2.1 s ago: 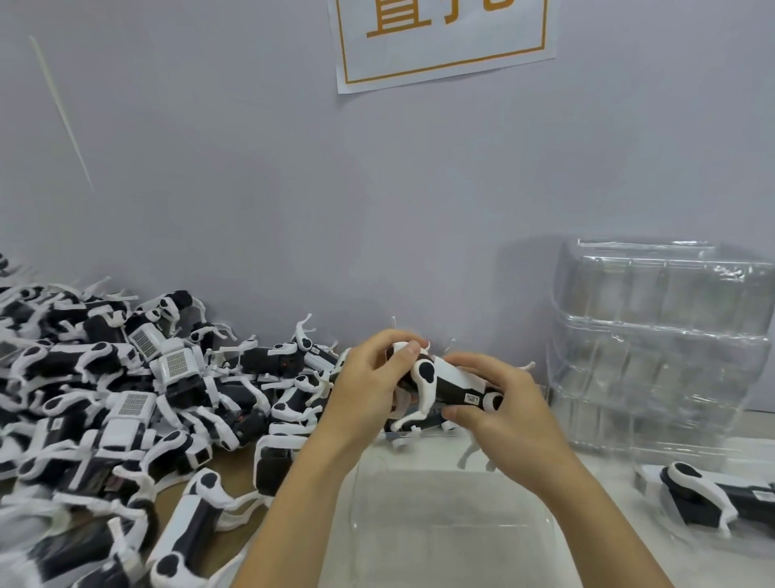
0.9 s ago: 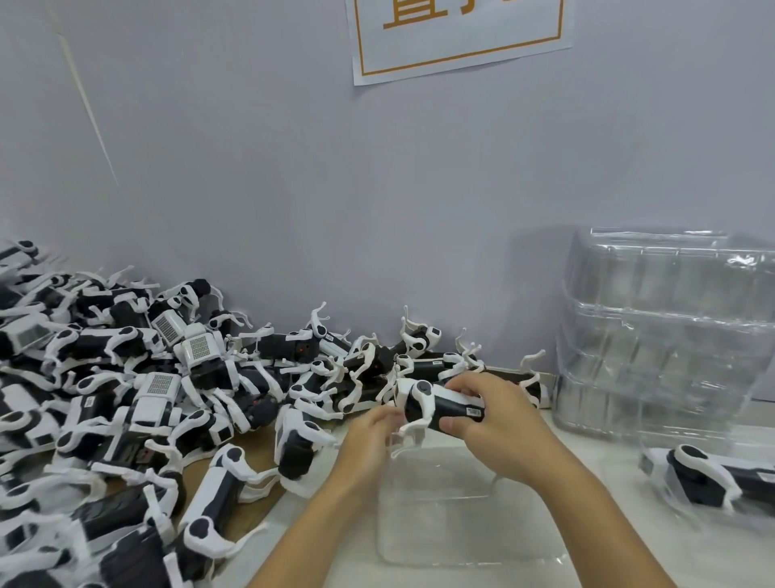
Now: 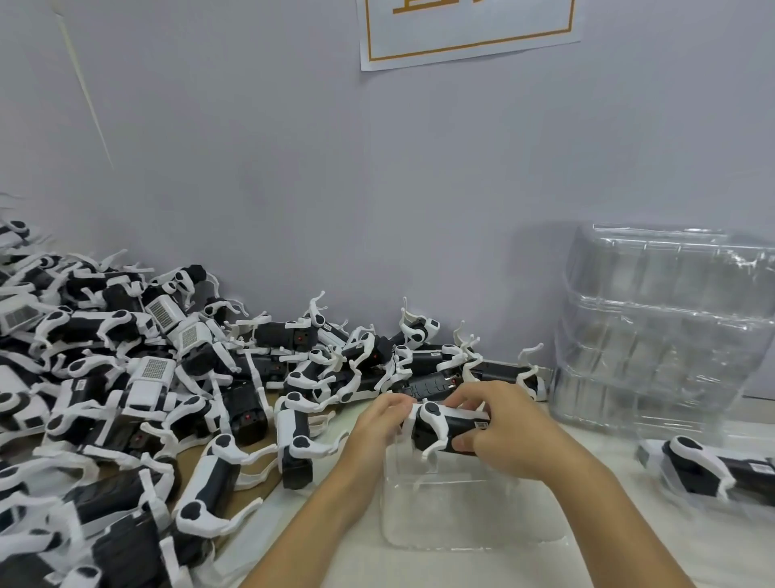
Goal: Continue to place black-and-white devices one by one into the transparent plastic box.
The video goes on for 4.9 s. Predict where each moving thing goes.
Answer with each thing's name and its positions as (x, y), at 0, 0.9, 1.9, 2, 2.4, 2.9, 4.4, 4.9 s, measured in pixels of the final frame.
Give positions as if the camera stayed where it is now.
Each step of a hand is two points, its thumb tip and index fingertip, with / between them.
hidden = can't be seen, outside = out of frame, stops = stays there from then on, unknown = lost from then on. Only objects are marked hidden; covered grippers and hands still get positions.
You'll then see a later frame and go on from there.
black-and-white robot dog toy: (451, 427) (455, 443) (457, 446) (456, 447) (459, 443) stops
left hand: (415, 405)/(423, 410) (413, 437)/(418, 411) (438, 434)/(430, 426) (438, 434)/(428, 427) (438, 423)/(435, 423) (436, 423)/(430, 425) (447, 422)/(435, 423) (428, 394)/(421, 400)
right hand: (451, 441)/(440, 415) (452, 451)/(436, 420) (451, 455)/(439, 417) (452, 455)/(440, 417) (453, 454)/(438, 417) (501, 428)/(509, 434) (508, 465)/(483, 415) (451, 437)/(439, 406)

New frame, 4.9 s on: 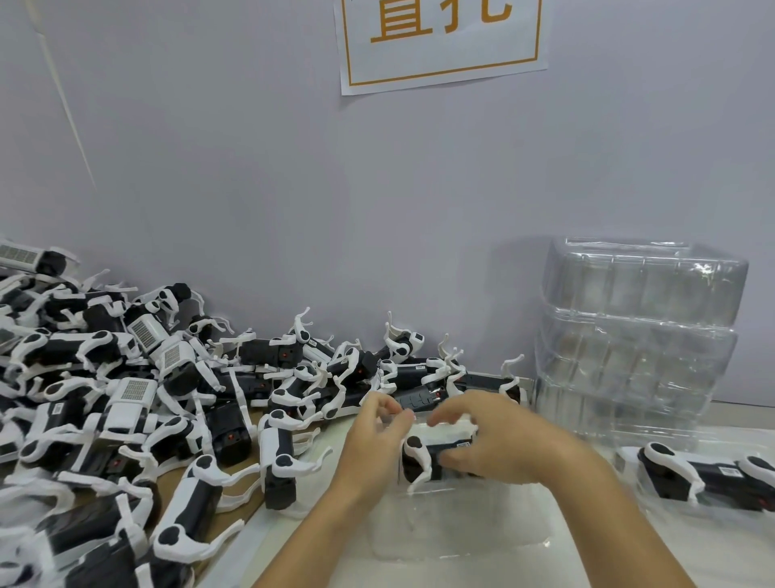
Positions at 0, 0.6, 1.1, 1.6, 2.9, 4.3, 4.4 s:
black-and-white robot dog toy: (446, 458) (427, 461) (451, 457) (451, 458) (451, 459) (452, 410) (452, 398)
clear plastic tray: (458, 495) (456, 495) (455, 489) (454, 488) (453, 491) (458, 427) (458, 418)
left hand: (410, 408)/(404, 414) (397, 414)/(399, 420) (399, 441)/(400, 410) (401, 433)/(402, 409) (485, 509)/(455, 441) (470, 481)/(441, 404) (464, 477)/(436, 404)
right hand: (433, 451)/(421, 420) (396, 475)/(393, 433) (471, 423)/(468, 393) (471, 425)/(468, 398) (469, 418)/(465, 405) (502, 366)/(495, 356) (508, 363)/(499, 353)

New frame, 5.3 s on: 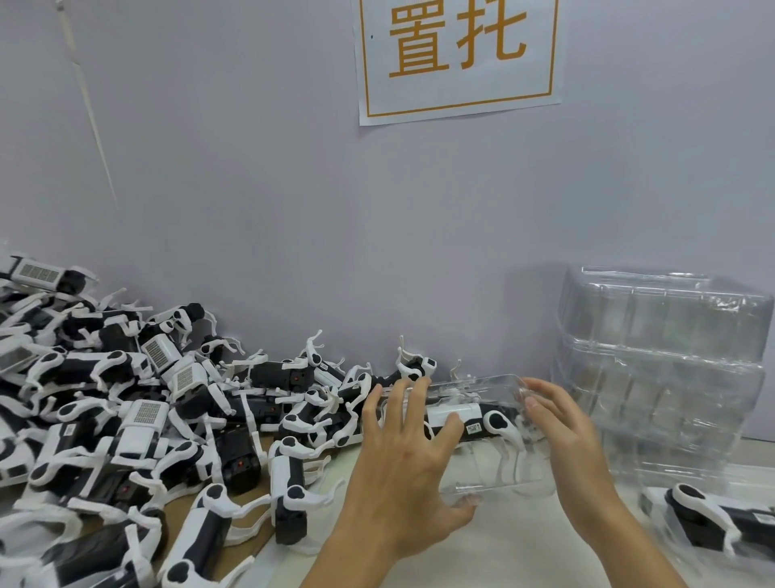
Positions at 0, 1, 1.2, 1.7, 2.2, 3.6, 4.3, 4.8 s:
black-and-white robot dog toy: (464, 421) (406, 383) (391, 390) (384, 393) (388, 394) (435, 417) (476, 442) (493, 499)
clear plastic tray: (475, 439) (391, 394) (380, 397) (376, 399) (379, 399) (426, 423) (489, 452) (497, 525)
left hand: (472, 506)/(443, 439) (374, 381)/(406, 387) (357, 385)/(398, 400) (346, 390)/(404, 396) (347, 393)/(403, 400) (412, 412)/(427, 412) (498, 484)/(471, 443) (467, 444)/(440, 453)
right hand: (522, 399)/(513, 383) (440, 412)/(433, 397) (420, 429)/(414, 403) (402, 438)/(400, 412) (421, 419)/(409, 417) (443, 382)/(439, 357) (623, 375)/(583, 349) (572, 381)/(535, 365)

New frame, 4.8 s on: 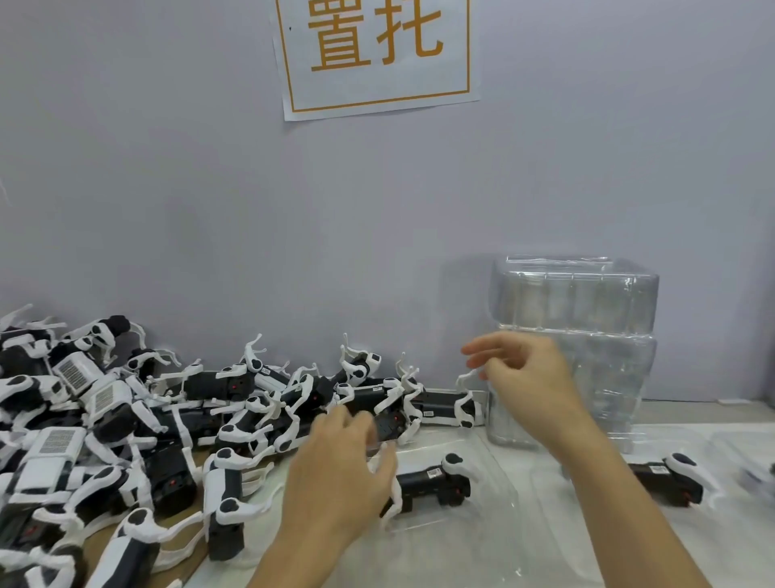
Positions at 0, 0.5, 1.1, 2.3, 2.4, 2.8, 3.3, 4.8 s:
black-and-white robot dog toy: (426, 485) (426, 485) (501, 477) (669, 473) stops
clear plastic tray: (430, 509) (472, 519) (508, 512) (673, 499) stops
clear plastic tray: hidden hidden hidden (584, 285) (585, 281) (579, 280) (567, 290) (442, 238)
stack of nested clear trays: (575, 296) (575, 296) (575, 296) (575, 296) (575, 296) (573, 293) (563, 301) (592, 300)
left hand: (401, 435)/(376, 447) (413, 475)/(415, 455) (428, 454)/(438, 486) (555, 283)/(544, 278) (558, 272)/(549, 268) (541, 268)/(540, 265) (535, 269)/(536, 271) (392, 240)/(407, 244)
right hand: (494, 365)/(459, 353) (436, 419)/(410, 412) (465, 380)/(436, 380) (527, 356)/(543, 331) (528, 351)/(550, 330) (553, 320)/(552, 322) (547, 330)/(550, 330) (575, 331)/(571, 335)

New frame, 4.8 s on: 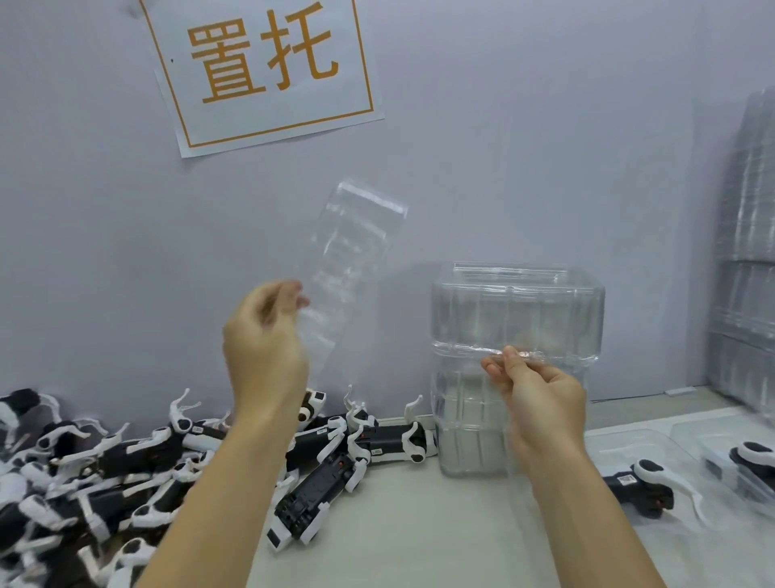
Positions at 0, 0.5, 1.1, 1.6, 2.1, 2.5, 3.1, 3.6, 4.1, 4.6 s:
clear plastic tray: (343, 273) (295, 381) (302, 443) (304, 440) (323, 437) (341, 505) outside stops
black-and-white robot dog toy: (315, 495) (315, 495) (315, 495) (315, 495) (315, 495) (315, 495) (315, 495) (308, 496) (253, 485) (317, 422)
stack of nested clear trays: (517, 315) (511, 306) (496, 316) stops
left hand: (287, 282)/(304, 284) (234, 396)/(255, 395) (286, 416)/(298, 417) (325, 478)/(283, 369) (259, 411)/(270, 383) (251, 432)/(277, 424) (301, 508)/(290, 510) (278, 479)/(271, 527) (193, 470)/(228, 440) (250, 402)/(267, 390)
right hand: (504, 351)/(500, 355) (509, 347)/(501, 360) (349, 377)/(347, 355) (372, 391)/(364, 405) (389, 392)/(377, 417) (367, 454)/(371, 467) (340, 584)/(344, 583) (365, 551)/(372, 559) (351, 545)/(358, 554) (365, 377)/(315, 433)

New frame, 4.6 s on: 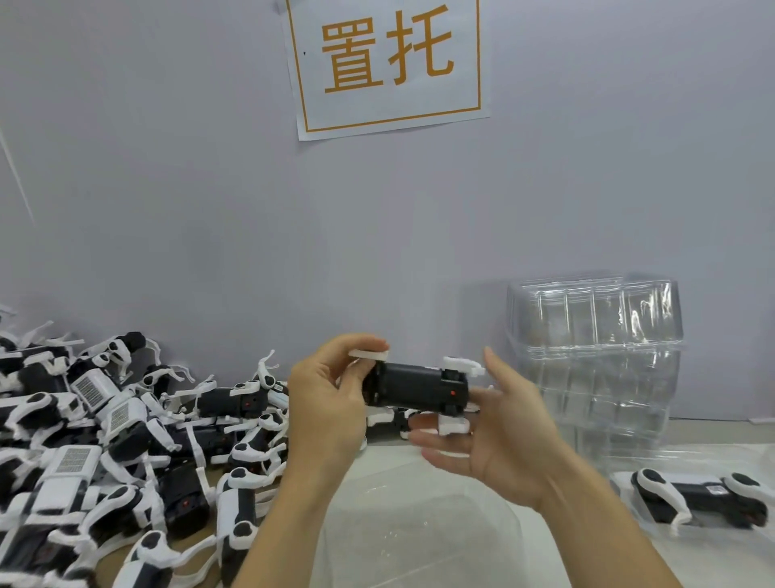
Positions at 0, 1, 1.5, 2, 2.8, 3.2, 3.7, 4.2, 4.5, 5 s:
clear plastic tray: (420, 531) (420, 531) (420, 531) (420, 531) (413, 541) (416, 537) (414, 537) (409, 542) (413, 541) (420, 536)
black-and-white robot dog toy: (414, 388) (423, 389) (443, 393) (413, 428) (395, 490) (402, 489) (403, 487) (396, 491) (394, 493) (400, 502)
left hand: (367, 359)/(389, 348) (394, 353)/(404, 357) (352, 455)/(356, 439) (363, 487)/(364, 473) (349, 473)/(373, 473) (373, 469)/(380, 466) (382, 475)/(383, 466) (371, 477)/(379, 472) (371, 479)/(378, 475) (363, 506)/(373, 475)
right hand: (470, 351)/(419, 395) (410, 412)/(398, 379) (436, 406)/(433, 388) (420, 439)/(406, 420) (411, 492)/(387, 452) (413, 489)/(385, 451) (424, 480)/(388, 452) (425, 480)/(379, 455) (427, 492)/(376, 478) (418, 500)/(383, 467)

